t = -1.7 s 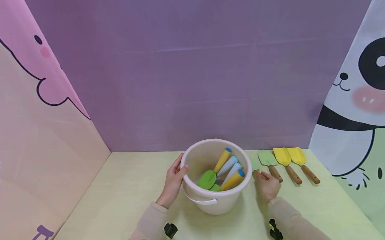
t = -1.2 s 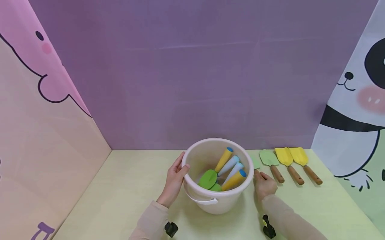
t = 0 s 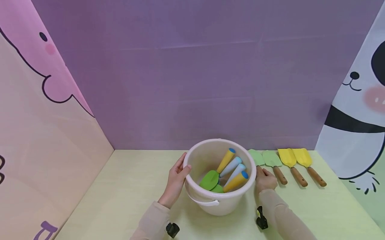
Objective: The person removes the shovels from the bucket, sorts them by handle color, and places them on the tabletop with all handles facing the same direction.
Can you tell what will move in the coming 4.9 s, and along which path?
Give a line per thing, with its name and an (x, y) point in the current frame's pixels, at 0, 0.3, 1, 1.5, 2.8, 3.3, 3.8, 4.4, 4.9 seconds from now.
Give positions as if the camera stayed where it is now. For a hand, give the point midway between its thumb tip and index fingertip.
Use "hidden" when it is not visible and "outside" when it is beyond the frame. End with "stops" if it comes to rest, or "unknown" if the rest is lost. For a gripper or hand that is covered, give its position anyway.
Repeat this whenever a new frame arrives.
pale pink plastic bucket: (219, 177) (219, 177) (219, 177) (219, 177) (219, 177) (226, 178) (236, 179) (241, 179) (241, 179)
left hand: (183, 157) (184, 157) (184, 157) (184, 157) (184, 157) (190, 158) (199, 158) (204, 159) (204, 159)
right hand: (253, 167) (253, 168) (257, 168) (261, 167) (238, 153) (246, 155) (256, 156) (258, 155) (254, 149)

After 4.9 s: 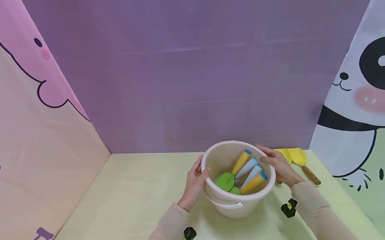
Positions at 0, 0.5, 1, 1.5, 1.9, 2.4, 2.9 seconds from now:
left hand: (200, 160) (199, 161) (194, 164) (219, 159) (234, 153) (239, 152) (240, 155)

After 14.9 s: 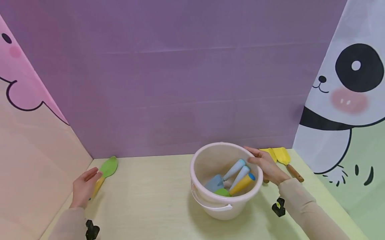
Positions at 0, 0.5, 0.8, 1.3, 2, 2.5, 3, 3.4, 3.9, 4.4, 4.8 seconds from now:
green shovel with yellow handle: (233, 191) (233, 191) (233, 191) (233, 191) (233, 191) (233, 191) (233, 192) (232, 192) (230, 190) (216, 181) (210, 178)
left hand: (97, 168) (123, 154) (146, 156) (184, 168) (220, 177) (237, 172) (243, 176) (244, 182) (240, 179) (221, 166) (213, 163)

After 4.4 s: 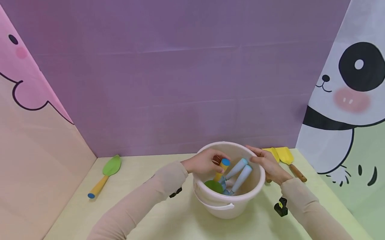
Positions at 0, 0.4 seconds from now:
left hand: (222, 165) (214, 162)

